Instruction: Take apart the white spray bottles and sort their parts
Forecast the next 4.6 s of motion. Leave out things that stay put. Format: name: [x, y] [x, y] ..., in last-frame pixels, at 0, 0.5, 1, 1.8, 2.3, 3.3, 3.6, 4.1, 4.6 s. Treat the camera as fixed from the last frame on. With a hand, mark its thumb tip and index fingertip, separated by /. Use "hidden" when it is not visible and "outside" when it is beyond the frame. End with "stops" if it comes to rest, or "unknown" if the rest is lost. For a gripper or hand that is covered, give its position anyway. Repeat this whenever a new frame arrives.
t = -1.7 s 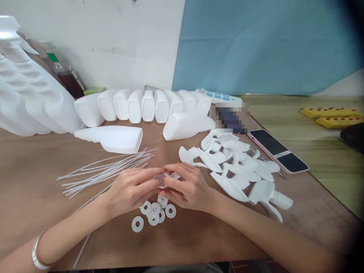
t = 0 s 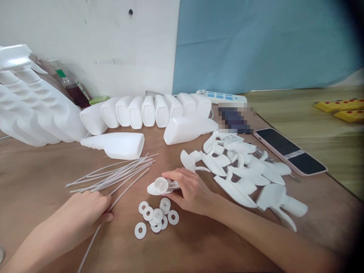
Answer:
thin white dip tube: [108, 212] [115, 134] [105, 145] [90, 152] [90, 152] [91, 155] [91, 153] [89, 153] [87, 153]
left hand: [108, 207]/[100, 217] [142, 161]/[144, 164] [138, 164]/[142, 166] [138, 171]/[141, 170] stops

